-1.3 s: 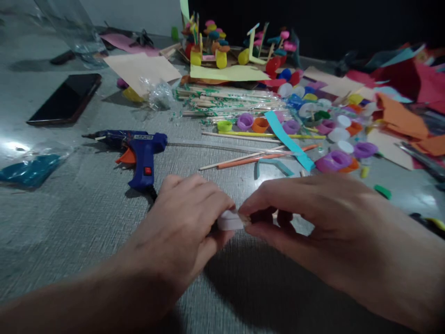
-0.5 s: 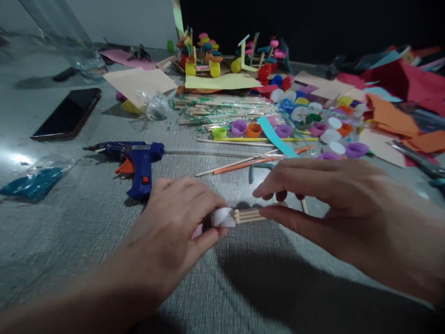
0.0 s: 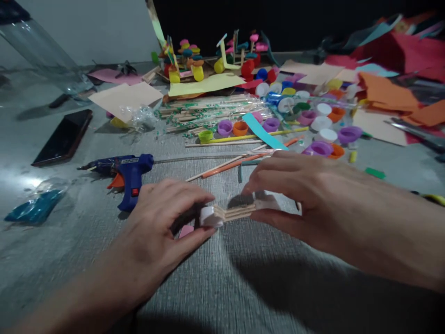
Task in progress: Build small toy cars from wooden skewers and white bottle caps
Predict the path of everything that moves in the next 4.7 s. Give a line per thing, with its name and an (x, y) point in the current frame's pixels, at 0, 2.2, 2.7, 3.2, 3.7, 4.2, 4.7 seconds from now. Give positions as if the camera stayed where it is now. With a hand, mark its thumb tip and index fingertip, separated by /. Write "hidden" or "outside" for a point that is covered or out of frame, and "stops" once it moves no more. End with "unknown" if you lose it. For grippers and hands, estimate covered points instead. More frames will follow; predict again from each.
toy car frame of wooden skewers with white bottle cap wheels: (238, 212) (239, 205) (239, 199) (242, 200) (242, 201) (239, 201) (239, 192)
left hand: (213, 224)/(217, 202) (211, 214)/(214, 196) (213, 204)/(217, 188) (220, 201)/(229, 182) (220, 202)/(236, 184) (211, 213)/(219, 180) (215, 201)/(217, 180)

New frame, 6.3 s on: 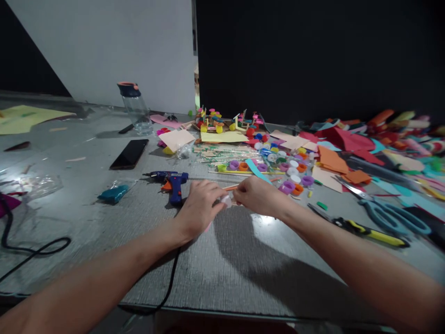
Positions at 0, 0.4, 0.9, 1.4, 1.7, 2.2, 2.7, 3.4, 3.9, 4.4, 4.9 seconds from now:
toy car frame of wooden skewers with white bottle cap wheels: (233, 200) (237, 201) (242, 201) (243, 200) (248, 198) stops
short wooden skewer piece: hidden hidden hidden hidden (284, 203) hidden hidden (253, 213) (253, 227) (254, 244) (252, 230)
thin wooden skewer piece: hidden hidden hidden hidden (283, 204) (283, 204) (283, 204) (283, 204) (283, 204) (278, 203) (277, 193)
left hand: (225, 203)/(229, 199) (227, 204)/(229, 198) (227, 205)/(228, 195) (224, 195)/(228, 190) (209, 176)/(212, 185) (206, 173)/(209, 155) (226, 177)/(228, 174) (267, 214)/(264, 216) (268, 229)/(269, 235) (265, 246)/(266, 253) (262, 223)/(267, 230)
right hand: (229, 196)/(241, 203) (232, 185)/(247, 203) (261, 200)/(260, 195) (266, 197)/(262, 195) (284, 191)/(284, 199) (290, 187)/(287, 190) (282, 198)/(285, 197) (272, 219)/(271, 226) (260, 240)/(263, 252) (275, 205)/(278, 210) (282, 204)/(286, 213)

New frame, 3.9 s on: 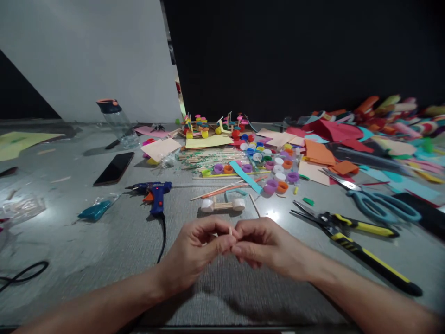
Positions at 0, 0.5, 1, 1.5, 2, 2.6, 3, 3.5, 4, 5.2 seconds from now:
yellow and black pliers: (330, 224) (330, 224) (330, 224) (330, 224) (330, 224) (330, 224) (334, 226) (287, 218) (267, 223) (265, 226)
short wooden skewer piece: (232, 234) (235, 251) (231, 236) (227, 240) (227, 228) (220, 210) (225, 207) (228, 212) (229, 213) (232, 215)
thin wooden skewer piece: (254, 206) (256, 206) (252, 196) (257, 218) stops
left hand: (237, 236)/(239, 243) (240, 254)/(239, 262) (234, 230)/(240, 236) (235, 233)/(229, 242) (233, 228)/(235, 231) (228, 212)/(228, 212) (230, 212)/(232, 212) (232, 213)/(235, 217) (231, 214)/(231, 223) (233, 218)/(238, 225)
right hand: (228, 250)/(236, 260) (257, 208)/(261, 212) (261, 207)/(266, 215) (267, 221)/(274, 228) (228, 239)/(230, 251) (314, 205)/(317, 201) (358, 242)/(339, 227) (313, 240)/(292, 209) (287, 243)/(265, 219) (288, 248)/(265, 225)

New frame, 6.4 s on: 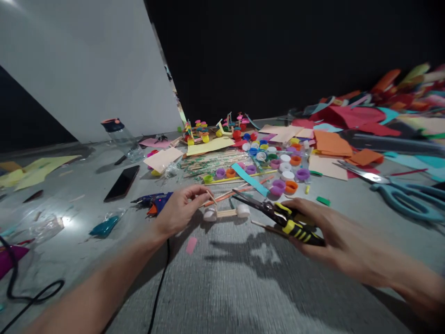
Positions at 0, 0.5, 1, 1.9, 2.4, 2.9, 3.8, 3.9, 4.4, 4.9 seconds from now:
yellow and black pliers: (282, 217) (280, 217) (278, 219) (278, 219) (272, 217) (272, 220) (272, 226) (272, 227) (273, 227) (272, 232)
short wooden skewer piece: (212, 198) (216, 205) (216, 207) (214, 202) (226, 195) (231, 204) (238, 216) (237, 217) (238, 211) (239, 213)
left hand: (212, 194)/(214, 200) (217, 201)/(220, 205) (215, 201)/(219, 204) (212, 196)/(216, 197) (222, 201)/(226, 203) (232, 206)/(237, 211) (237, 211)/(246, 218) (237, 213)/(245, 221) (241, 216)/(245, 228) (243, 220)/(244, 235)
right hand: (297, 241)/(279, 212) (299, 243)/(281, 215) (296, 242)/(279, 215) (296, 241)/(280, 214) (292, 242)/(273, 209) (291, 246)/(270, 213) (292, 252)/(271, 229) (292, 254)/(271, 230) (292, 253)/(272, 229) (296, 260)/(275, 236)

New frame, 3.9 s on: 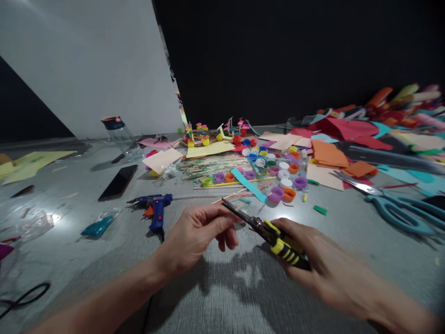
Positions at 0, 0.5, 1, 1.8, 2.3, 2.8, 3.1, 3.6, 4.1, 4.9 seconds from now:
yellow and black pliers: (270, 234) (271, 234) (270, 239) (272, 238) (280, 238) (292, 206) (297, 202) (299, 200) (301, 197) (299, 205)
thin wooden skewer piece: (261, 231) (261, 231) (261, 231) (261, 231) (261, 231) (261, 231) (261, 231) (275, 240) (288, 247) (254, 221)
left hand: (236, 219)/(245, 228) (240, 222)/(244, 234) (243, 226)/(243, 241) (233, 235)/(240, 248) (239, 223)/(241, 237) (241, 232)/(245, 244) (260, 251)/(269, 249) (278, 245)/(278, 251) (267, 243)/(277, 252) (256, 208)/(252, 220)
right hand: (289, 262)/(269, 237) (289, 261)/(270, 236) (293, 268)/(273, 243) (296, 270)/(272, 239) (291, 260)/(284, 248) (289, 229)/(288, 205) (294, 222)/(293, 199) (298, 220)/(298, 198) (300, 217)/(300, 196) (291, 233)/(283, 218)

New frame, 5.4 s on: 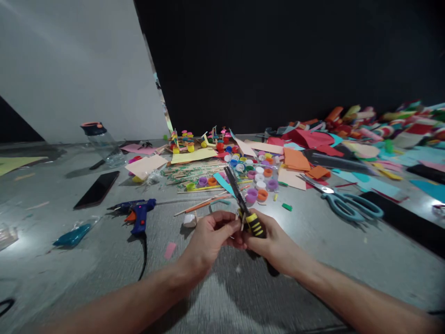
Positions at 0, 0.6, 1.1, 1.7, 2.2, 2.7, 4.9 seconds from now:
yellow and black pliers: (246, 212) (247, 213) (251, 206) (252, 213) (269, 196) (271, 227) (255, 229)
thin wooden skewer piece: (242, 223) (240, 238) (264, 327) hidden hidden hidden hidden
left hand: (248, 222)/(242, 225) (247, 231)/(246, 235) (251, 245)/(252, 252) (252, 270)/(256, 275) (238, 240)/(244, 240) (184, 172)/(186, 172) (164, 182)/(167, 183)
right hand: (244, 241)/(241, 230) (241, 235)/(241, 223) (247, 223)/(246, 212) (248, 225)/(251, 203) (266, 210)/(270, 188) (288, 243)/(280, 219) (191, 196)/(193, 193)

